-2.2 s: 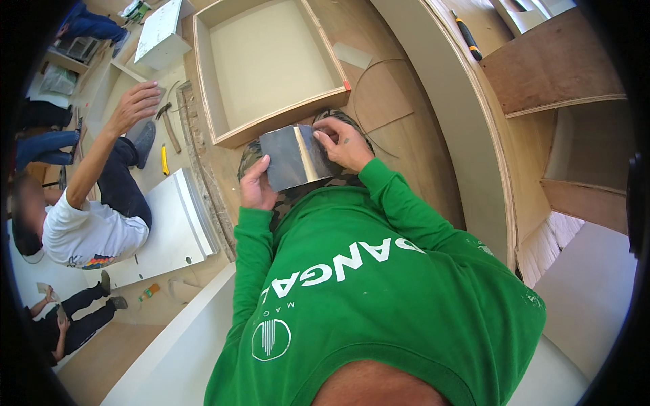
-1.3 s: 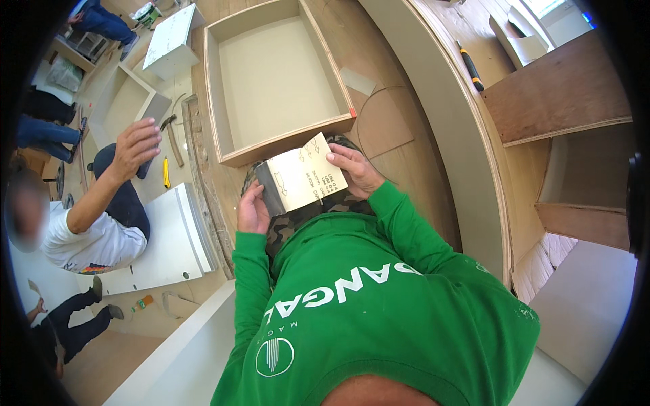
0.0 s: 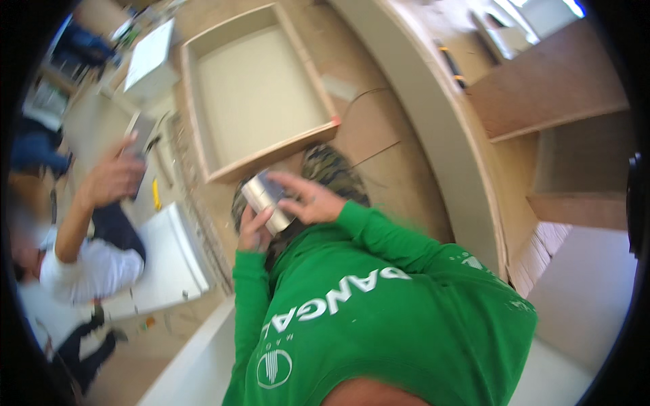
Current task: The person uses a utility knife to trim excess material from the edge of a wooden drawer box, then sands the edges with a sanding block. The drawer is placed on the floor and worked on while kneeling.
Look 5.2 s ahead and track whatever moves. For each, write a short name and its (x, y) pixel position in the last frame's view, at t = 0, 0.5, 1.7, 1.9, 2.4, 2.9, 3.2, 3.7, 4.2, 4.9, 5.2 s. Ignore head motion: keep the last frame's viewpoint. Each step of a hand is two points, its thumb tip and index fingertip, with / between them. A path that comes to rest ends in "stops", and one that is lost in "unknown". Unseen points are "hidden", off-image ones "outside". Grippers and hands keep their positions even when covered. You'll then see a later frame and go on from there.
dark gray folded sandpaper sheet: (269, 201) (252, 203) (235, 237) (232, 243) (224, 243) (195, 221) (242, 193) (253, 211) (249, 211) (240, 210) (248, 221)
black and yellow utility knife: (451, 65) (451, 65) (183, 192) (161, 214) (155, 223) (62, 156) hidden hidden hidden hidden hidden
left hand: (266, 209)/(265, 188) (264, 205)/(262, 186) (231, 236)/(223, 224) (228, 246)/(222, 231) (230, 249)/(217, 236) (246, 227)/(189, 207) (198, 231)/(171, 217) (223, 219)/(215, 196) (240, 220)/(226, 204) (231, 217)/(200, 217) (229, 223)/(218, 214)
right hand: (282, 207)/(269, 176) (354, 99)/(354, 88) (186, 175)/(179, 166) (171, 201)/(166, 191) (169, 210)/(159, 203) (210, 225)/(207, 213) (261, 175)/(247, 173) (274, 186)/(262, 182) (259, 188)/(260, 179) (263, 189)/(262, 177) (256, 202)/(239, 203)

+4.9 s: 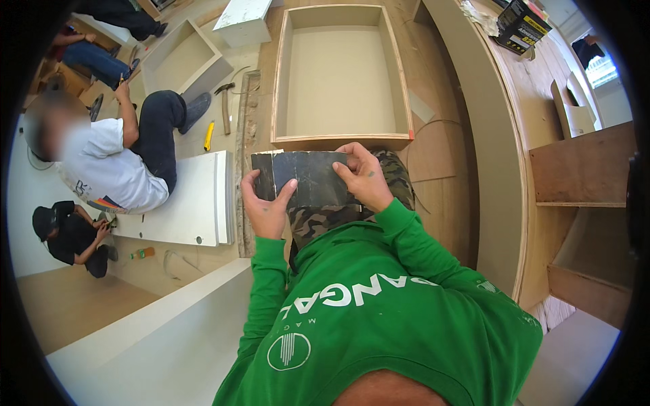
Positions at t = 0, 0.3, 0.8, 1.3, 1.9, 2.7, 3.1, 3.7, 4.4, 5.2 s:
dark gray folded sandpaper sheet: (303, 179) (311, 190) (288, 182) (314, 190) (307, 180) (293, 196) (298, 182) (408, 147) (411, 147) (409, 104)
left hand: (292, 181)/(259, 170) (291, 185)/(280, 173) (256, 180)/(255, 172) (301, 194)/(295, 175) (290, 180)/(310, 171) (276, 177)/(297, 188) (285, 168)/(314, 164) (299, 153)/(298, 154) (355, 133)/(345, 140) (355, 136)/(344, 144)
right hand: (333, 168)/(335, 156) (333, 174)/(310, 170) (317, 199)/(316, 179) (332, 175)/(331, 175) (313, 200)/(310, 181) (316, 232)/(310, 190) (319, 226)/(307, 179) (408, 164)/(415, 140) (401, 162)/(407, 137) (403, 121)/(405, 101)

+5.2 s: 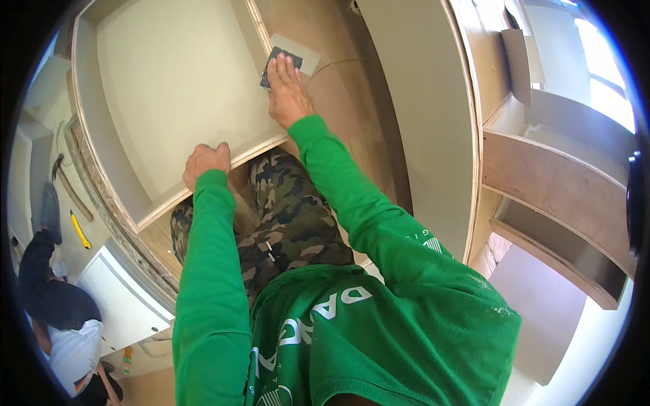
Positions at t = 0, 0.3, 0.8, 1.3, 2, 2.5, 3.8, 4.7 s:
dark gray folded sandpaper sheet: (281, 67) (300, 132) (303, 140) (295, 61) (279, 95) (274, 66) (272, 76) outside
left hand: (221, 149)/(211, 160) (220, 149)/(211, 160) (220, 150)/(211, 160) (219, 152)/(211, 163) (216, 153)/(208, 163) (221, 152)/(207, 160) (218, 152)/(207, 159) (229, 159)/(220, 172)
right hand: (278, 96)/(274, 65) (299, 155)/(290, 126) (305, 162)/(294, 132) (306, 90)/(297, 53) (287, 119)/(269, 86) (274, 91)/(265, 62) (257, 99)/(265, 68) outside

